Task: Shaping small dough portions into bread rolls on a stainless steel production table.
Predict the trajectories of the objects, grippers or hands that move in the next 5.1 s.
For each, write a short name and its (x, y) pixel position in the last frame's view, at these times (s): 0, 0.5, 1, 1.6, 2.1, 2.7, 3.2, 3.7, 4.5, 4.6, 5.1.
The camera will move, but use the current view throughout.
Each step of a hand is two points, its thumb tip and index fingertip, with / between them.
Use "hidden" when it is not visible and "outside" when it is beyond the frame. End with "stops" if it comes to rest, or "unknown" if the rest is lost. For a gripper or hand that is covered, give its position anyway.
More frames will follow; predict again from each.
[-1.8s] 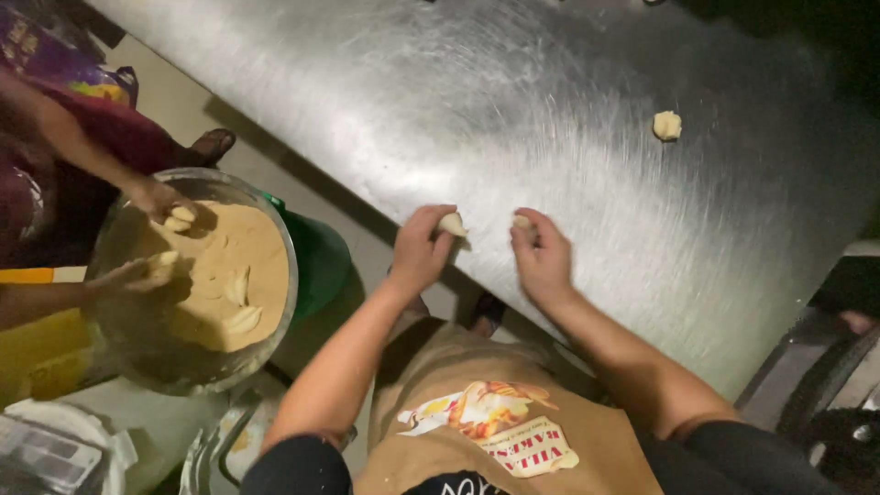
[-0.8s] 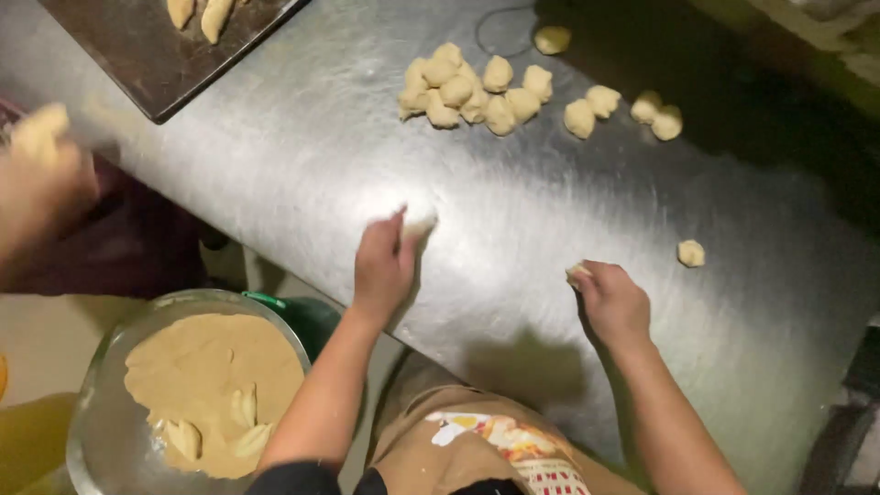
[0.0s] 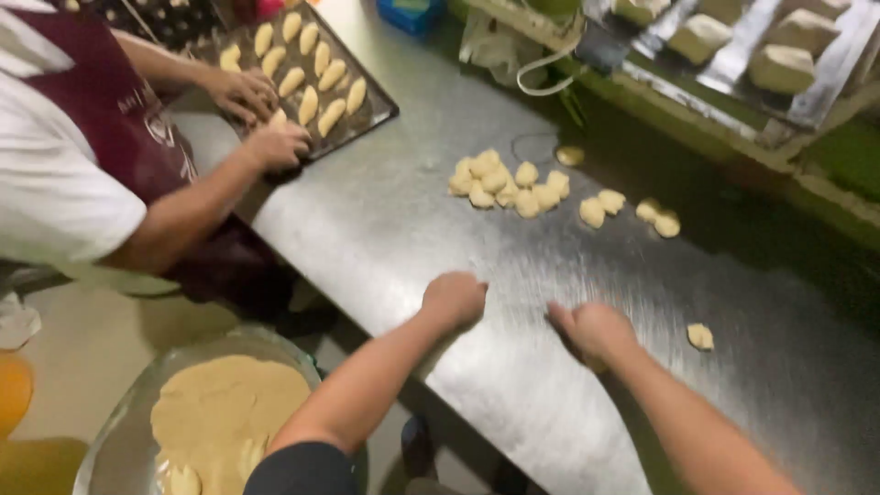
small dough piece: hidden hidden (447, 366) (481, 341) (256, 419) (160, 442) stops
small dough piece: hidden hidden (609, 393) (566, 341) hidden hidden (166, 453) stops
small dough piece: hidden hidden hidden hidden hidden (486, 148) (533, 333) (484, 274) hidden hidden hidden
left hand: (493, 274)/(473, 285) (474, 339)/(467, 302) (462, 349)/(448, 341) (531, 361)/(513, 324) (318, 405)/(278, 391) (499, 169)/(494, 158) (547, 328)/(530, 283) (482, 286)/(487, 272) (535, 323)/(503, 287) (543, 325)/(518, 290) (534, 302)/(505, 313)
right hand: (553, 294)/(576, 318) (574, 348)/(589, 321) (614, 392)/(626, 379) (561, 349)/(576, 316) (477, 235)/(490, 222) (592, 271)/(592, 269) (585, 360)/(581, 345) (620, 357)/(633, 342) (590, 358)/(618, 321) (593, 353)/(625, 318) (584, 335)/(613, 367)

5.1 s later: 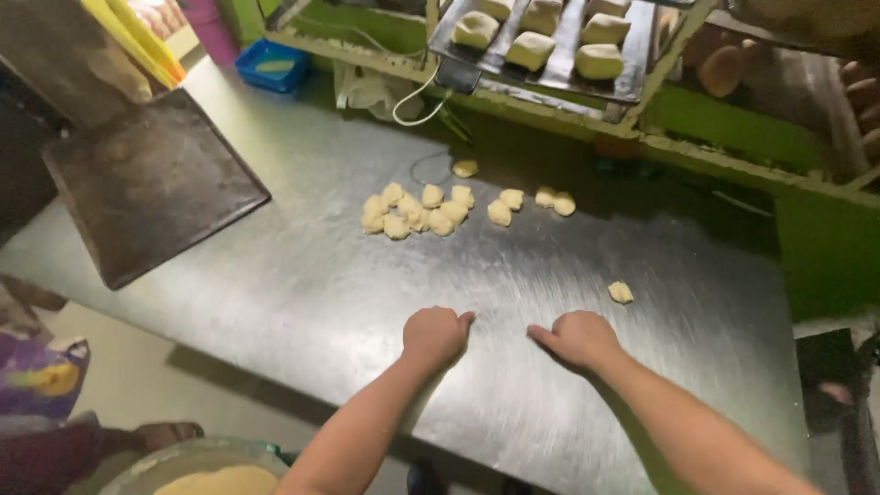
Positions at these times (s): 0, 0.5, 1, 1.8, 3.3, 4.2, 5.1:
small dough piece: hidden (451, 366) (451, 373) (486, 397) hidden hidden hidden
small dough piece: hidden (567, 357) (613, 371) (587, 396) hidden hidden hidden
small dough piece: hidden hidden hidden hidden (420, 344) hidden (465, 358)
left hand: (477, 308)/(454, 326) (458, 369)/(438, 335) (465, 387)/(447, 381) (509, 405)/(469, 371) (463, 360)/(440, 341) (477, 313)/(453, 326) (475, 393)/(447, 375)
right hand: (531, 323)/(565, 342) (565, 352)/(563, 322) (605, 393)/(611, 372) (580, 408)/(580, 371) (544, 321)/(543, 305) (502, 307)/(526, 309) (556, 367)/(565, 350)

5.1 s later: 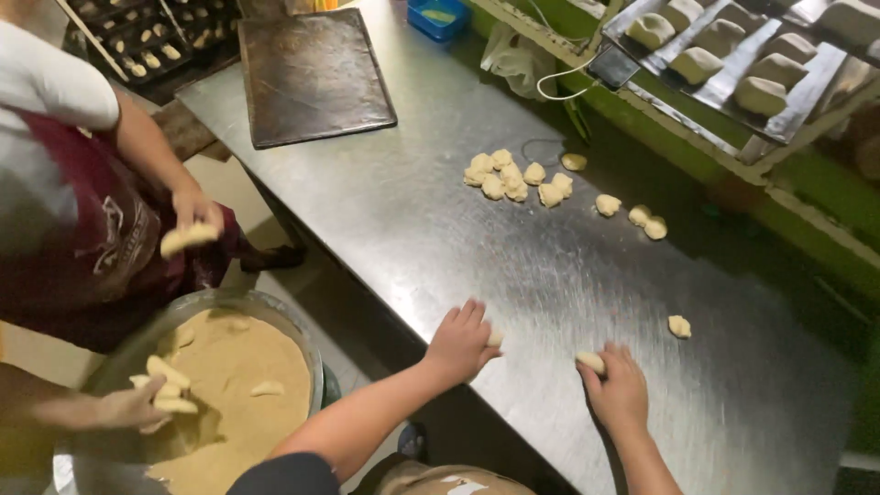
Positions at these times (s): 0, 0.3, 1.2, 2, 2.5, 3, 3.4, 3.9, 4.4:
small dough piece: (492, 338) (491, 377) (352, 381) (216, 430) (216, 430) (216, 430) hidden hidden hidden
small dough piece: (591, 362) (596, 400) (371, 423) (222, 442) (222, 442) (222, 442) hidden hidden hidden
small dough piece: hidden hidden hidden (593, 335) (594, 332) (596, 329) (600, 341) (607, 357) (613, 374)
left hand: (500, 354)/(482, 330) (516, 365)/(508, 328) (414, 389)/(379, 369) (497, 208)/(499, 202) (513, 293)/(499, 273) (532, 276)/(510, 282) (496, 304)/(473, 310) (472, 344)/(473, 312) (495, 359)/(478, 355)
right hand: (581, 366)/(594, 358) (618, 404)/(635, 373) (487, 329)/(471, 307) (590, 332)/(600, 331) (584, 305)/(599, 285) (565, 272)/(590, 294) (566, 296)/(586, 323) (576, 353)/(587, 329) (608, 388)/(611, 372)

